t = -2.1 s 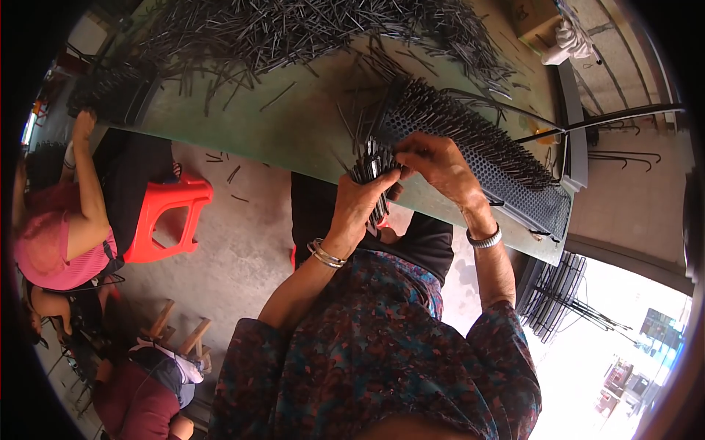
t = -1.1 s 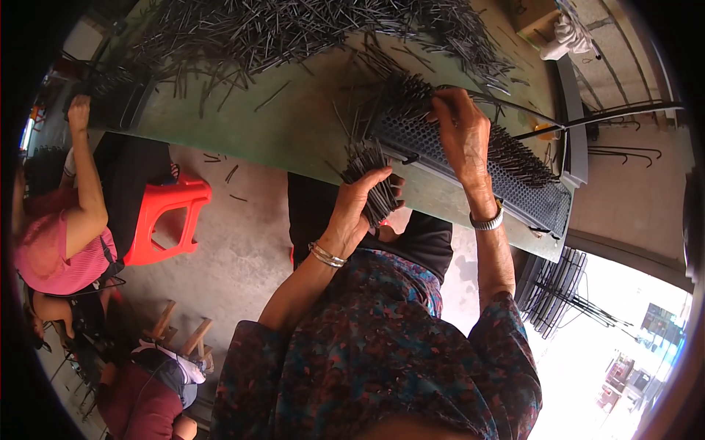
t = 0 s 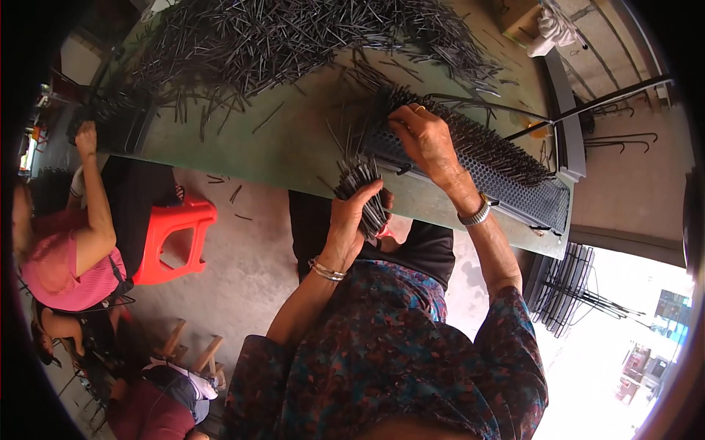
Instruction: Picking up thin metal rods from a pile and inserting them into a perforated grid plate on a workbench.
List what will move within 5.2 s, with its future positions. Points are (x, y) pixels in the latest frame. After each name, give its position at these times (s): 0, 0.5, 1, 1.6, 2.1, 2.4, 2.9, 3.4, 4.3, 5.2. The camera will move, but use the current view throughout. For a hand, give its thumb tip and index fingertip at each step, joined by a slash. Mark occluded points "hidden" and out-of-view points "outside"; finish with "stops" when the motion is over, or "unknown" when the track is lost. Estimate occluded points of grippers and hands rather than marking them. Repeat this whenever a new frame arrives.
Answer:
bundle of thin dark metal rods: (365, 195) (370, 196) (376, 197) (377, 197) (375, 199) (373, 199) (379, 205) (387, 210) (393, 210) (401, 208)
small pinch of thin dark metal rods: hidden hidden hidden hidden (397, 189) (401, 188) (435, 130) (434, 131) (432, 130) hidden
left hand: (380, 181)/(379, 183) (385, 180)/(385, 183) (393, 183)/(394, 180) (396, 184)/(395, 182) (395, 191)/(396, 182) (390, 190)/(392, 183) (400, 194)/(398, 199) (410, 205)/(407, 207) (417, 208)/(411, 216) (424, 211)/(417, 218)
right hand: (396, 122)/(395, 116) (399, 124)/(403, 113) (401, 169)/(400, 167) (402, 171)/(400, 168) (406, 172)/(401, 167) (415, 168)/(412, 165) (444, 116)/(443, 113) (444, 117)/(442, 113) (438, 115)/(438, 111) (425, 127)/(425, 115)

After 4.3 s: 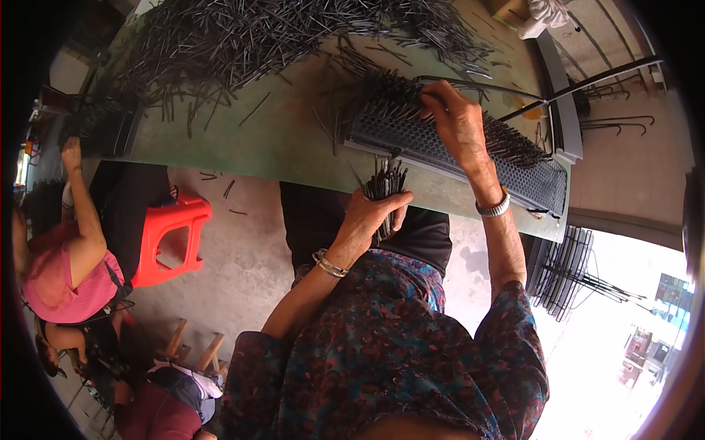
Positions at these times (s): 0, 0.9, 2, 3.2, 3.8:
bundle of thin dark metal rods: (384, 197) (394, 194) (412, 196) (396, 190) (396, 187)
left hand: (409, 194)/(404, 202) (417, 196)/(410, 204) (432, 205)/(417, 212) (415, 182)/(416, 184) (416, 177)/(416, 179)
right hand: (428, 97)/(427, 93) (415, 110)/(414, 98) (443, 104)/(449, 105) (445, 115)/(448, 111) (423, 164)/(418, 160)

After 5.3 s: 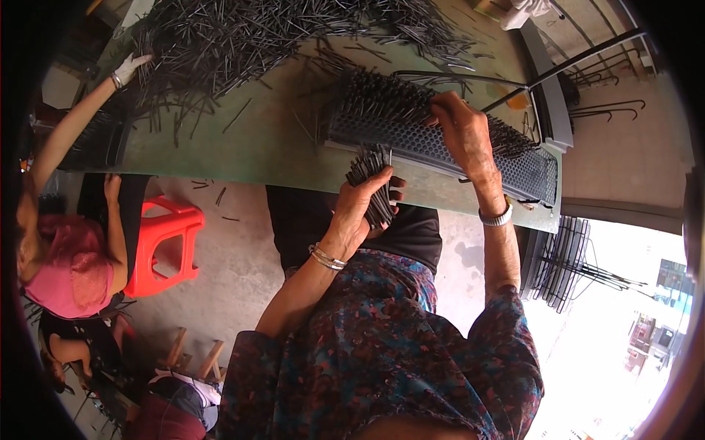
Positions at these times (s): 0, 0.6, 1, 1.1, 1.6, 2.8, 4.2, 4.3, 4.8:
bundle of thin dark metal rods: (374, 184) (378, 184) (380, 187) (382, 187) (384, 188) (391, 188) (384, 186) stops
left hand: (387, 169)/(389, 172) (393, 171)/(393, 173) (398, 173)/(399, 172) (401, 175)/(402, 172) (400, 174)/(403, 173) (400, 172)/(409, 167) (395, 171)/(400, 176) stops
right hand: (437, 107)/(436, 101) (425, 111)/(423, 102) (408, 157)/(403, 147) (406, 161)/(401, 154) (413, 161)/(406, 158) (451, 112)/(455, 109) (440, 111)/(438, 105) (437, 115)/(436, 109) (432, 120)/(433, 115)

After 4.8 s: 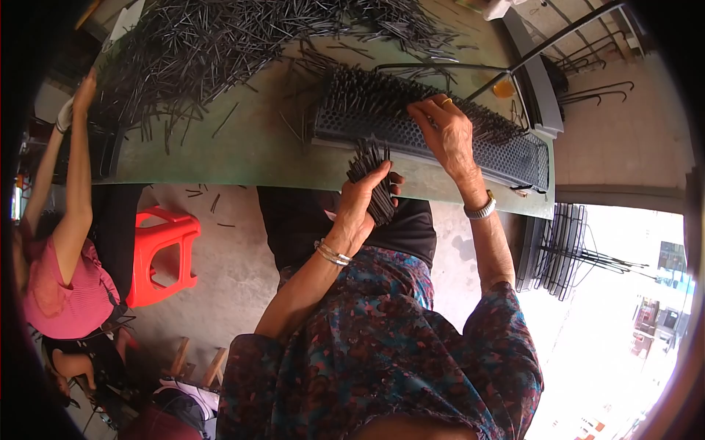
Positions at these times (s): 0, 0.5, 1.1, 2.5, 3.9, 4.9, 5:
bundle of thin dark metal rods: (374, 181) (377, 181) (378, 182) (392, 178) (397, 186) stops
left hand: (384, 163)/(390, 168) (390, 166)/(393, 171) (393, 165)/(396, 168) (403, 162)/(407, 163) (417, 168)/(418, 171) (410, 163)/(411, 168) (411, 164)/(412, 168)
right hand: (417, 111)/(418, 106) (425, 106)/(426, 102) (418, 116)/(422, 107) (458, 117)/(458, 112) (425, 157)/(421, 156) (464, 129)/(468, 125) (465, 130)/(468, 126)

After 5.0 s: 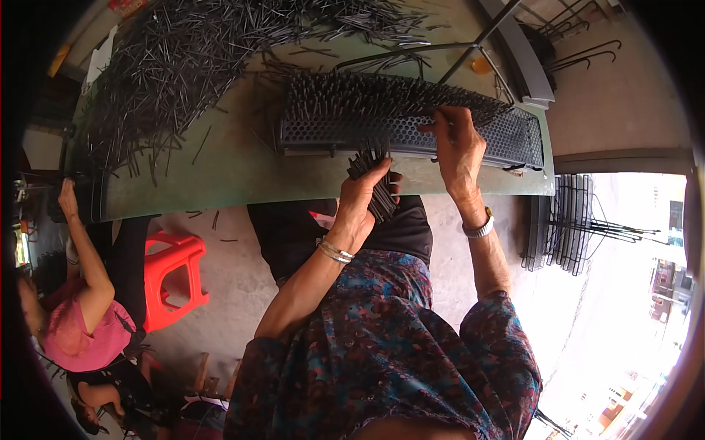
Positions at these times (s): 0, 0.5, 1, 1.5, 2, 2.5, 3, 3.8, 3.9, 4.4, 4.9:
left hand: (386, 161)/(388, 165) (383, 162)/(386, 165) (380, 163)/(383, 165) (384, 164)/(386, 165) (391, 165)/(392, 163) (397, 165)/(399, 165) (389, 156)/(395, 156) (393, 159)/(397, 162) (394, 160)/(397, 163) (399, 161)/(401, 161) (400, 158)/(403, 160)
right hand: (437, 116)/(440, 112) (436, 110)/(435, 106) (421, 104)/(419, 98) (413, 109)/(411, 95) (398, 150)/(396, 148) (409, 149)/(403, 145) (447, 111)/(447, 107) (440, 107)/(438, 102) (434, 109)/(433, 103) (406, 152)/(405, 150) (439, 133)/(436, 132)

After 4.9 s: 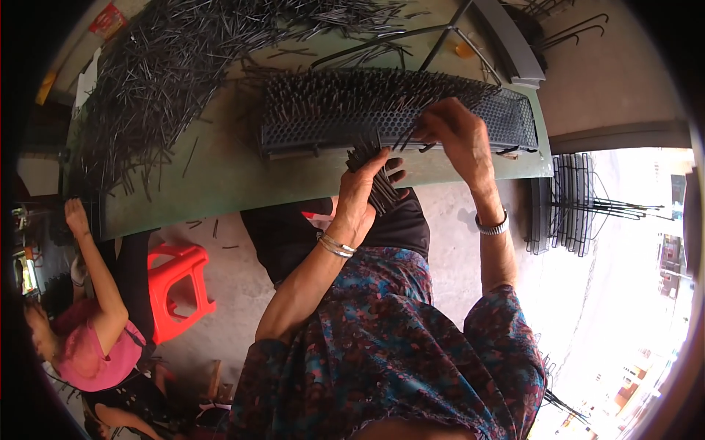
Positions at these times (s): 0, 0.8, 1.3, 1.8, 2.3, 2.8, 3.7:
bundle of thin dark metal rods: (373, 176) (374, 173) (380, 177) (381, 179) (380, 174) (383, 176) (405, 176)
small pinch of thin dark metal rods: (405, 137) (419, 103) (425, 101) hidden hidden hidden hidden
left hand: (386, 152)/(390, 153) (384, 151)/(389, 155) (391, 154)/(395, 159) (396, 157)/(398, 159) (387, 151)/(394, 153) (392, 152)/(398, 156) (424, 152)/(426, 158)
right hand: (423, 122)/(420, 121) (427, 102)/(426, 95) (428, 100)/(433, 90) (413, 146)/(410, 143) (453, 96)/(451, 93) (441, 100)/(439, 92) (431, 145)/(427, 142)

